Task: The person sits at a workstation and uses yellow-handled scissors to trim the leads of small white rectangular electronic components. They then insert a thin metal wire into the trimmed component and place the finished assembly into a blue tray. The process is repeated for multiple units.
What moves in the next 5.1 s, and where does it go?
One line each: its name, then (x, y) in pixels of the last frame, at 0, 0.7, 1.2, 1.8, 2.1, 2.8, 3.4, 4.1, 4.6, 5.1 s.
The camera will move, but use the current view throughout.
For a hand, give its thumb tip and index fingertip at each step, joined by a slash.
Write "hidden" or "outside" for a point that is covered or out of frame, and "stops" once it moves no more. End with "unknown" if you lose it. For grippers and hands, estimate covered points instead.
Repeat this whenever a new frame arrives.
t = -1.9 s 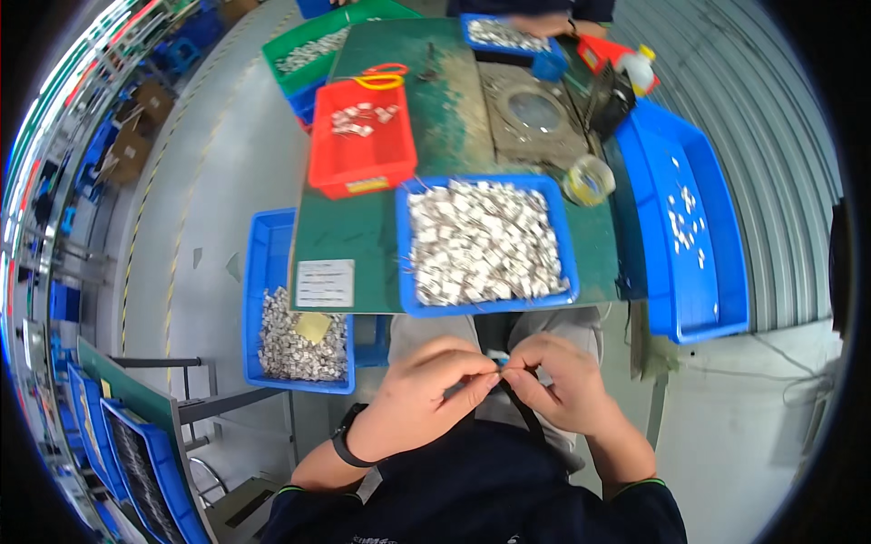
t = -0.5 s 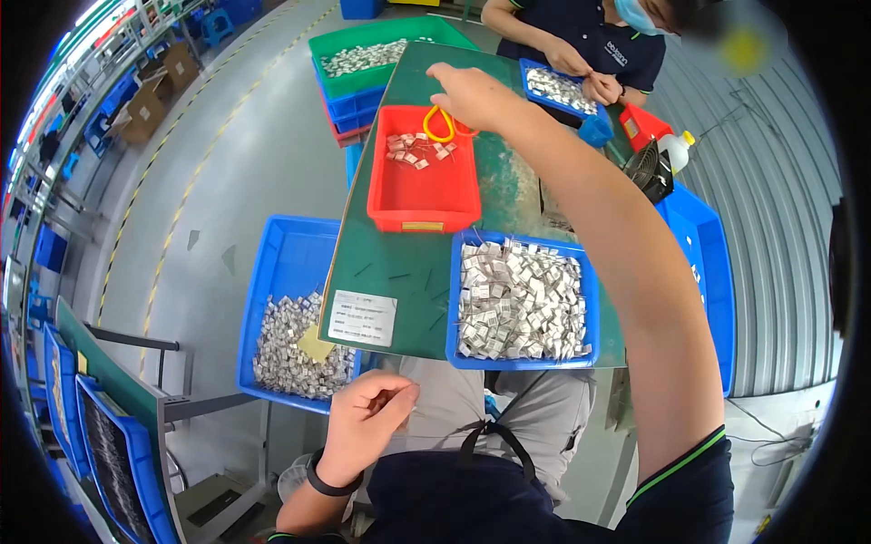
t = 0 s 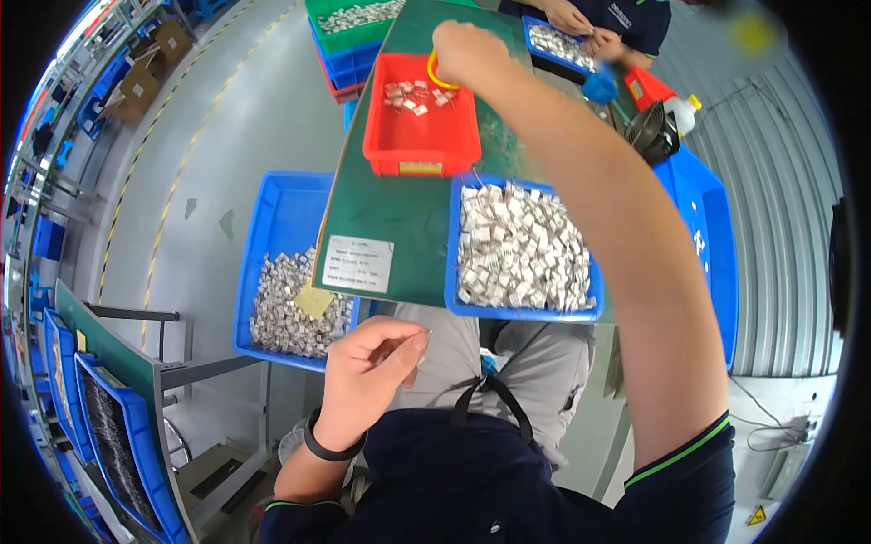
yellow and orange handled scissors: (441, 71) (545, 460) (548, 439) (550, 429) stops
left hand: (422, 346)/(423, 340) (556, 407)/(558, 394) (567, 409)/(568, 397) (567, 408)/(569, 396) (567, 407)/(569, 397) (562, 410)/(566, 398) (564, 409)/(568, 399) (566, 407)/(570, 396) (564, 404)/(570, 391) (560, 403)/(564, 391)
right hand: (444, 67)/(451, 54) (525, 450)/(551, 426) (537, 428)/(569, 412) (545, 423)/(572, 407) stops

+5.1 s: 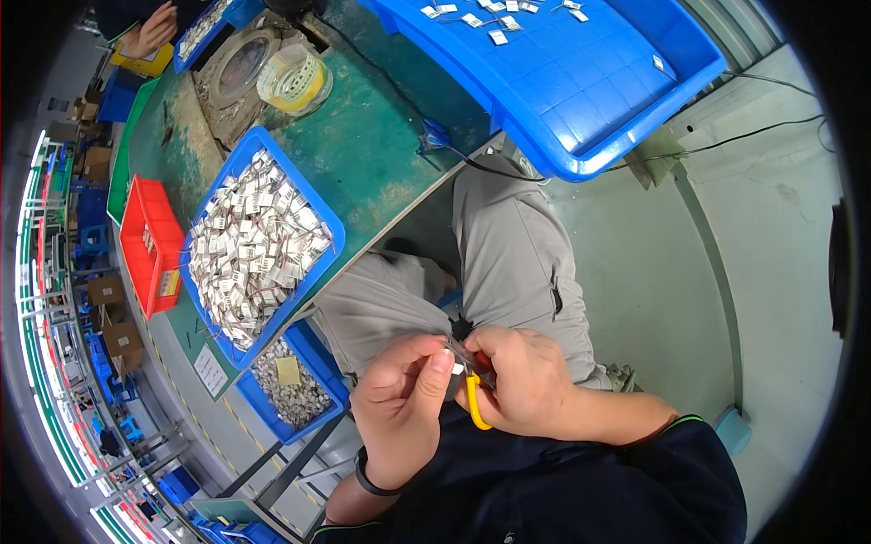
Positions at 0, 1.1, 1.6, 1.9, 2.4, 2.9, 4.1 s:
yellow and orange handled scissors: (474, 381) (475, 385) (480, 377) (507, 347) (506, 333) (497, 362) (499, 395)
small white component with wire leads: (457, 369) (451, 364) (446, 368) (449, 369) (453, 355) (413, 350) (403, 350)
left hand: (441, 363)/(435, 342) (435, 358)/(432, 336) (429, 358)/(430, 337) (435, 360)/(434, 343) (447, 365)/(446, 345) (429, 357)/(411, 333) (420, 359)/(408, 333)
right hand: (469, 373)/(472, 346) (471, 374)/(475, 351) (470, 372)/(476, 338) (468, 369)/(470, 308) (466, 360)/(467, 294) (461, 380)/(465, 329) (475, 410)/(464, 398)

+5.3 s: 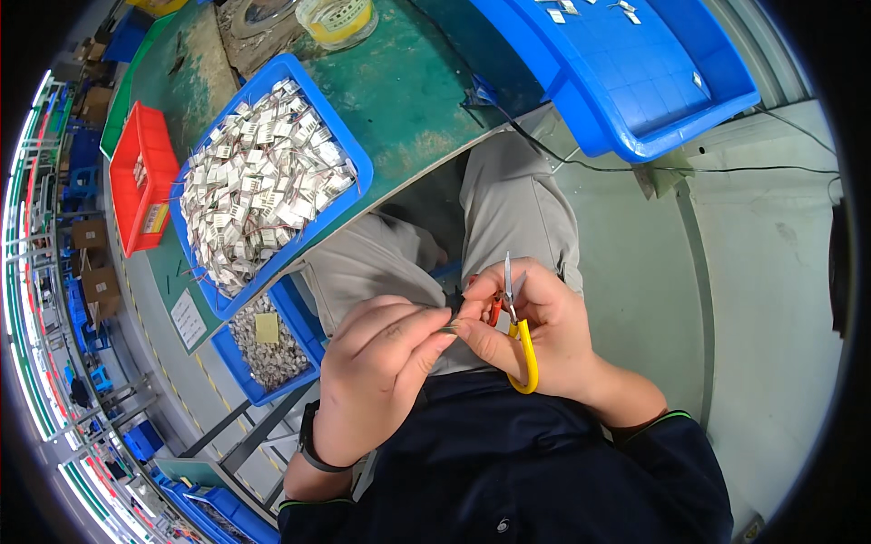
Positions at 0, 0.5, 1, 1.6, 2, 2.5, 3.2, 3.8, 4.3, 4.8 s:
yellow and orange handled scissors: (516, 328) (516, 314) (517, 313) (513, 317) (515, 298) (491, 345) (481, 352) (486, 347) (475, 351) (473, 355)
small white component with wire leads: (448, 329) (436, 340) (441, 344) (448, 328) (452, 317) (456, 347) (455, 352) (454, 340) (458, 346) (459, 347)
left hand: (438, 333)/(439, 313) (427, 317)/(433, 318) (437, 318)/(441, 317) (453, 334)/(450, 322) (456, 331)/(453, 324) (448, 329)/(447, 317) stops
right hand: (463, 331)/(470, 294) (463, 317)/(475, 275) (463, 321)/(472, 276) (462, 326)/(466, 288) (468, 317)/(468, 279) (464, 337)/(461, 310) (454, 346)/(465, 317) (464, 337)/(467, 305) (452, 336)/(462, 311) (454, 335)/(461, 311)

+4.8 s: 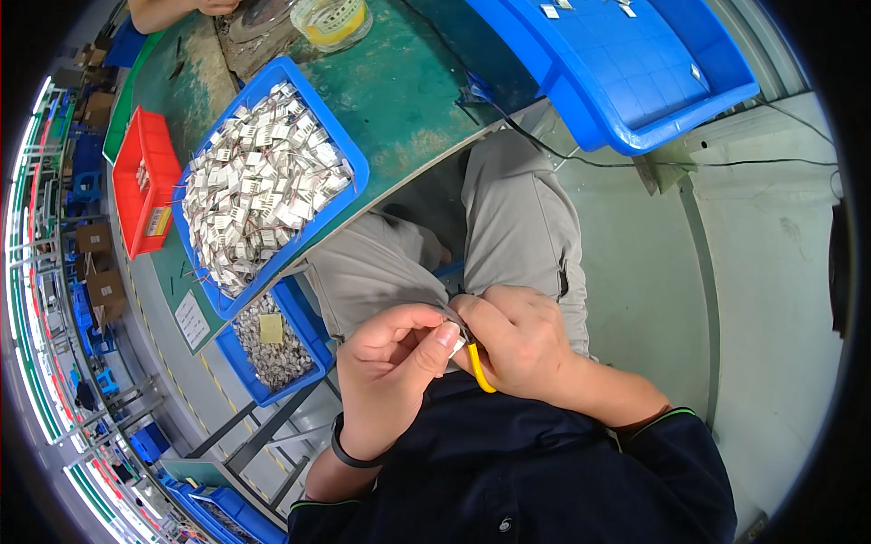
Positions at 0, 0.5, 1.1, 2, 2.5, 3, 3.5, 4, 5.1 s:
yellow and orange handled scissors: (474, 352) (470, 356) (465, 355) (467, 355) (505, 331) (508, 336) (480, 381) (139, 191) (134, 230)
small white component with wire leads: (459, 344) (455, 343) (456, 342) (456, 342) (450, 341) (439, 347) (362, 385) (312, 371) (153, 298)
left hand: (447, 332)/(444, 315) (442, 334)/(438, 317) (438, 336)/(432, 316) (439, 339)/(432, 314) (437, 331)/(428, 308) (427, 330)/(404, 299) (349, 373)/(323, 346) (305, 370)/(291, 352) (154, 312)/(140, 300)
right hand: (455, 332)/(461, 308) (451, 337)/(460, 308) (447, 338)/(456, 306) (448, 337)/(455, 307) (469, 334)/(463, 306) (451, 351)/(451, 305) (406, 368)/(421, 319) (144, 189)/(131, 175) (143, 295)/(165, 291)

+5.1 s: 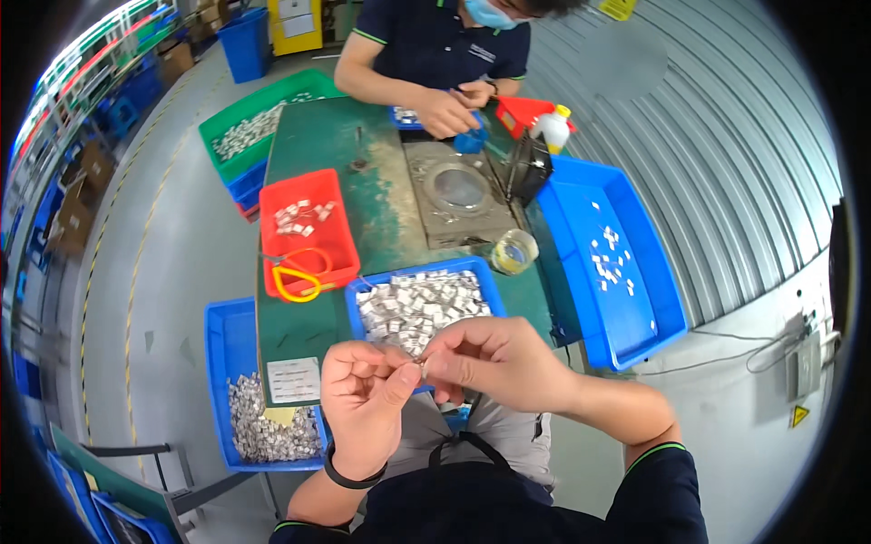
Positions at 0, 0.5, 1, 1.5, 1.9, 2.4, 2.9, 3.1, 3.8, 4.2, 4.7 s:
small white component with wire leads: (421, 367) (522, 305) (533, 312) (535, 316) (536, 315) (535, 324) (535, 318) (561, 278) (515, 246) (474, 192) (469, 195)
left hand: (410, 375)/(373, 357) (498, 319)/(482, 295) (527, 328)/(512, 296) (532, 333)/(518, 296) (529, 333)/(514, 290) (531, 342)/(515, 297) (529, 343)/(515, 293) (510, 417)/(505, 393) (425, 413)/(414, 417) (423, 407)/(417, 422) (416, 417)/(414, 439)
right hand: (434, 364)/(423, 366) (541, 306)/(536, 314) (552, 308)/(545, 318) (553, 317)/(546, 326) (552, 311)/(549, 321) (554, 325)/(551, 330) (555, 321)/(553, 326) (571, 275)/(568, 276) (530, 239)/(531, 241) (484, 191)/(485, 190) (479, 189)/(481, 191)

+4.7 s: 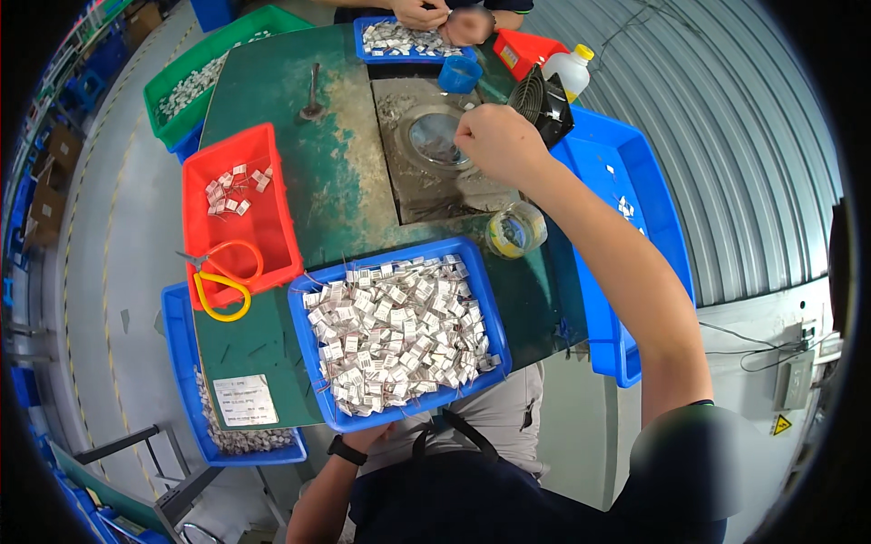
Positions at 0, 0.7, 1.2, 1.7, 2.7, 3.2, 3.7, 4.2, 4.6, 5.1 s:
small white component with wire leads: (453, 144) (466, 147) (543, 279) (558, 327) hidden hidden hidden hidden hidden hidden
small white component with wire leads: hidden hidden hidden hidden hidden hidden (471, 313) (490, 329) (485, 325) (488, 336)
small white component with wire leads: hidden hidden hidden hidden hidden hidden (411, 315) (412, 312) (411, 317) (444, 333)
left hand: (394, 401)/(393, 425) (396, 397)/(393, 419) (487, 411)/(479, 395) (537, 361)/(528, 312) (409, 363)/(412, 344) (419, 317)/(411, 309) (406, 317)/(390, 316) (411, 319)/(398, 318) (417, 328)/(407, 319) (444, 340)/(441, 314)
right hand: (466, 138)/(469, 140) (479, 146)/(482, 139) (560, 265)/(556, 269) (576, 316)/(572, 315) (609, 333)/(612, 307) (443, 306)/(456, 291) (487, 315)/(486, 315) (507, 329)/(498, 331) (504, 322)/(495, 325) (506, 337)/(502, 335)

